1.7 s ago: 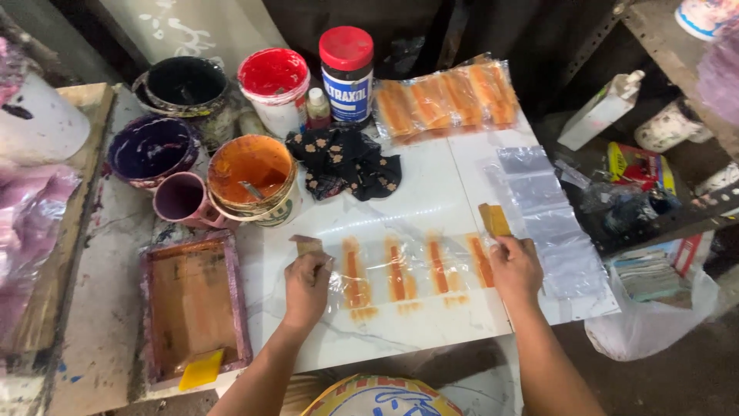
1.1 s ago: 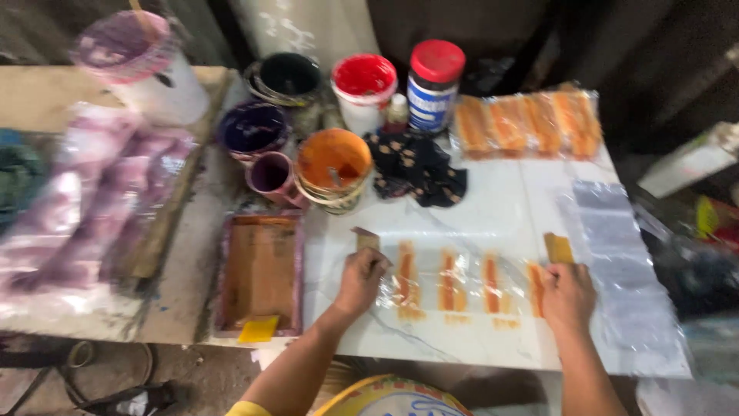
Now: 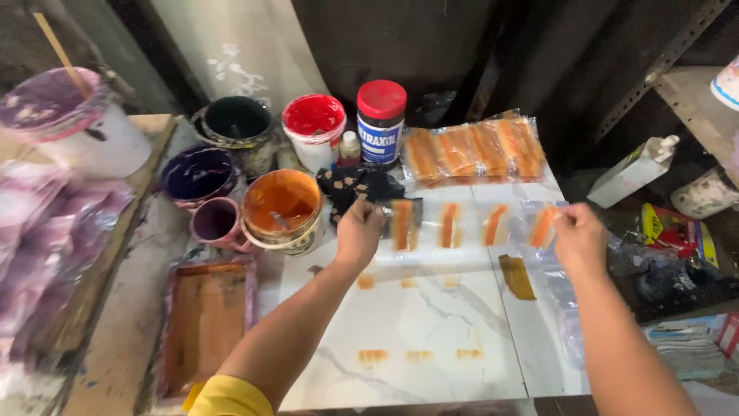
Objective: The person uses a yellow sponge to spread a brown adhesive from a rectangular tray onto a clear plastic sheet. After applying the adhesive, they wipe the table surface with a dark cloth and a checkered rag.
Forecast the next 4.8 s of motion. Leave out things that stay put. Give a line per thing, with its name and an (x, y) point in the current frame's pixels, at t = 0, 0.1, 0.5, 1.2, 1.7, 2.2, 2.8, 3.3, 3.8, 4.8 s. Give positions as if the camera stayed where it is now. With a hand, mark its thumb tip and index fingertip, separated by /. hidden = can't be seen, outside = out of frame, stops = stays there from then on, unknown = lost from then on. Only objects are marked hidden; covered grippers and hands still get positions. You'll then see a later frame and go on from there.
clear plastic sheet with orange stripes: (468, 225) (476, 208) (481, 161) (474, 143) stops
black floral cloth: (360, 188) (360, 188) (360, 188) (360, 188) (363, 187) (413, 242) (459, 312) (446, 267) (433, 252) (422, 269)
left hand: (376, 214)/(378, 220) (390, 188)/(389, 198) (406, 148)/(406, 155) (414, 156)/(408, 138) (379, 293)/(377, 276) (349, 315)/(348, 296) (336, 336)/(330, 315) (341, 336)/(337, 314) (339, 336)/(335, 313) (346, 336)/(334, 307)
right hand: (560, 216)/(558, 218) (560, 200)/(558, 199) (560, 157)/(553, 150) (537, 155)/(543, 132) (410, 218)/(407, 211) (516, 184)/(523, 176) (509, 267)/(510, 244) (456, 291)/(467, 283) (430, 275)/(444, 260) (392, 289)/(410, 254)

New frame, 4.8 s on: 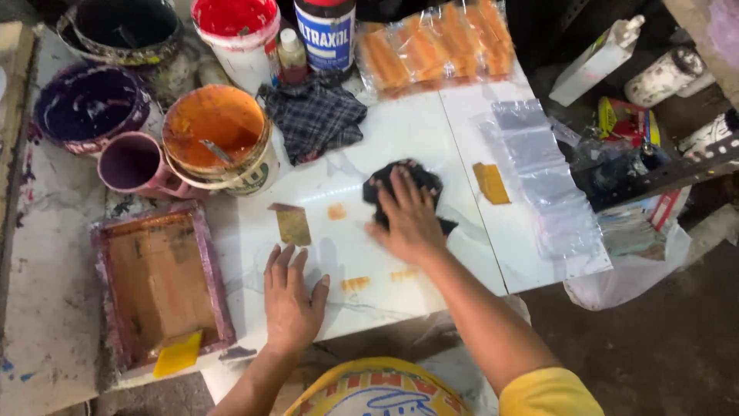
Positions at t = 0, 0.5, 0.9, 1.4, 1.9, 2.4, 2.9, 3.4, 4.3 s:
black floral cloth: (404, 196) (468, 245) (351, 275) (433, 234) (435, 249) (368, 256) (353, 190) (342, 238) (352, 219)
left hand: (322, 280)/(303, 253) (325, 278)/(302, 254) (316, 281)/(290, 253) (312, 285)/(290, 253) (307, 292)/(286, 254) stops
right hand: (364, 222)/(378, 182) (425, 261)/(446, 223) (320, 323)/(321, 269) (402, 253)/(418, 214) (416, 282)/(420, 239) (358, 286)/(356, 258) (329, 200)/(337, 169) (340, 283)/(328, 244) (327, 237)/(340, 199)

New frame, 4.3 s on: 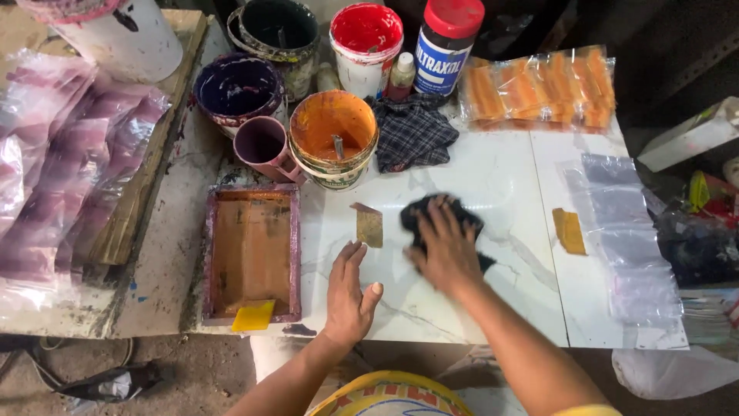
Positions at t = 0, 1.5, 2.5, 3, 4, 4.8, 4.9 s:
black floral cloth: (443, 231) (488, 216) (500, 190) (499, 189) (499, 197) stops
pink plastic mug: (263, 146) (263, 146) (260, 145) (249, 152) (341, 230) (422, 261) (425, 264)
left hand: (377, 286)/(365, 250) (344, 234)/(315, 215) (279, 163)/(285, 169) (270, 174)/(277, 176) (341, 279)/(336, 288) (390, 307)/(399, 317) (394, 313)/(403, 320)
right hand: (401, 244)/(418, 213) (449, 216)/(467, 193) (472, 185)/(486, 167) (473, 185)/(487, 167) (424, 309)/(429, 265) (451, 308)/(435, 301) (440, 308)/(438, 318)

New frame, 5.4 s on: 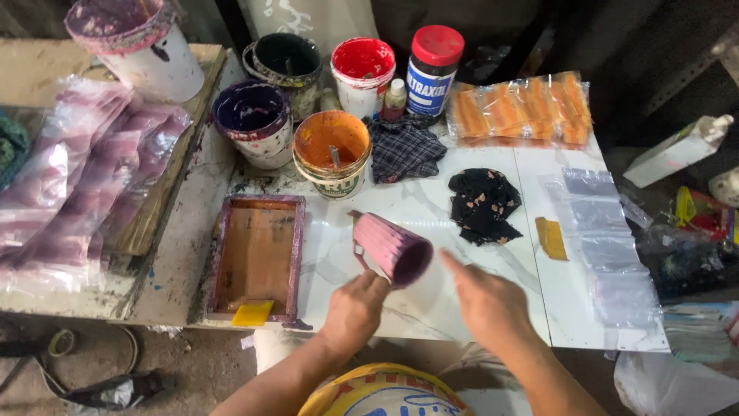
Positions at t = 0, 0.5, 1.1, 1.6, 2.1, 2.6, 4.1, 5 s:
black floral cloth: (484, 206) (484, 206) (484, 206) (484, 206) (484, 206) (484, 206) (474, 199) (432, 211)
pink plastic mug: (391, 247) (376, 253) (379, 252) (248, 162) (256, 147) (267, 157) stops
left hand: (365, 292)/(385, 293) (356, 283)/(352, 294) (363, 284)/(354, 294) (249, 200)/(255, 205) (252, 176)/(264, 178) (266, 181)/(275, 184) (479, 201)/(467, 177) (418, 204)/(431, 211)
right hand: (459, 279)/(443, 247) (465, 279)/(479, 257) (447, 283)/(454, 259) (489, 271)/(497, 250) (530, 274)/(537, 261) (520, 275)/(527, 261) (480, 211)/(474, 215) (434, 282)/(423, 237)

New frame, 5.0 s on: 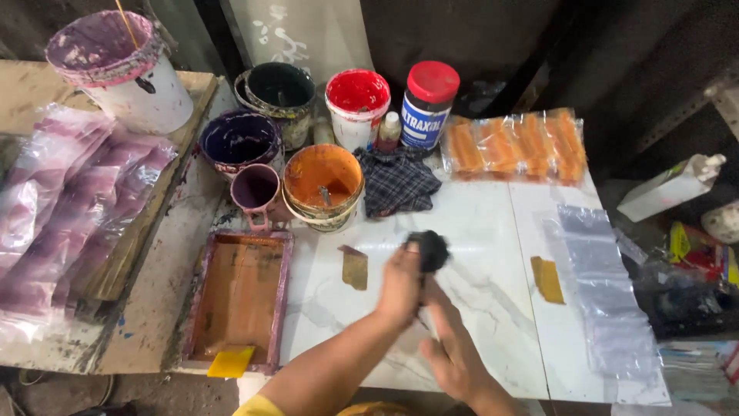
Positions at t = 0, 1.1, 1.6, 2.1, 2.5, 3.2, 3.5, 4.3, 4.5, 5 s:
black floral cloth: (426, 252) (491, 333) (483, 289) (392, 184) stops
dark checkered rag: (398, 183) (406, 174) (429, 168) (471, 235) (558, 298) (503, 281) (496, 288) (415, 238) (433, 310) (416, 241)
left hand: (411, 245)/(425, 251) (418, 213)/(402, 175) (407, 198)/(414, 188) (438, 262)/(439, 249) (527, 393)/(529, 334) (385, 249)/(385, 232) (381, 274)/(386, 262) (357, 280)/(361, 261) (328, 324)/(331, 308) (335, 327)/(335, 311)
right hand: (428, 341)/(417, 284) (511, 328)/(511, 313) (501, 280)/(500, 273) (494, 260)/(465, 242) (570, 341)/(564, 323) (481, 305)/(503, 281) (464, 304)/(487, 277) (389, 270)/(389, 238) (414, 362)/(408, 319) (378, 256)/(389, 230)

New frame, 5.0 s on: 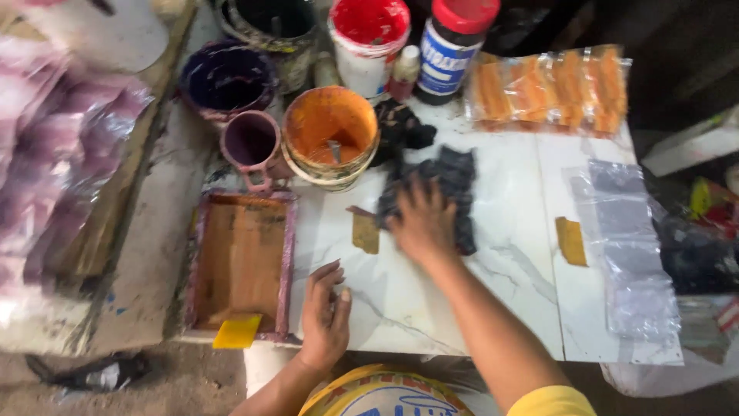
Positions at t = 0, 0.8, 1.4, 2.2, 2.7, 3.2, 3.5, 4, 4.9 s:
dark checkered rag: (431, 200) (450, 204) (525, 222) (412, 295) (565, 309) (383, 265) (369, 295) (377, 302) (380, 299)
left hand: (345, 294)/(344, 276) (348, 290)/(348, 270) (352, 293)/(347, 273) (345, 324)/(337, 280) (285, 370)/(286, 324) (255, 371)/(252, 330) (252, 376)/(249, 337) (251, 378)/(250, 341) (240, 385)/(238, 346)
right hand: (387, 216)/(399, 187) (404, 215)/(423, 183) (479, 225)/(502, 197) (378, 344)/(378, 294) (522, 322)/(548, 288) (348, 300)/(352, 260) (335, 345)/(333, 300) (339, 356)/(338, 310) (344, 363)/(335, 334)

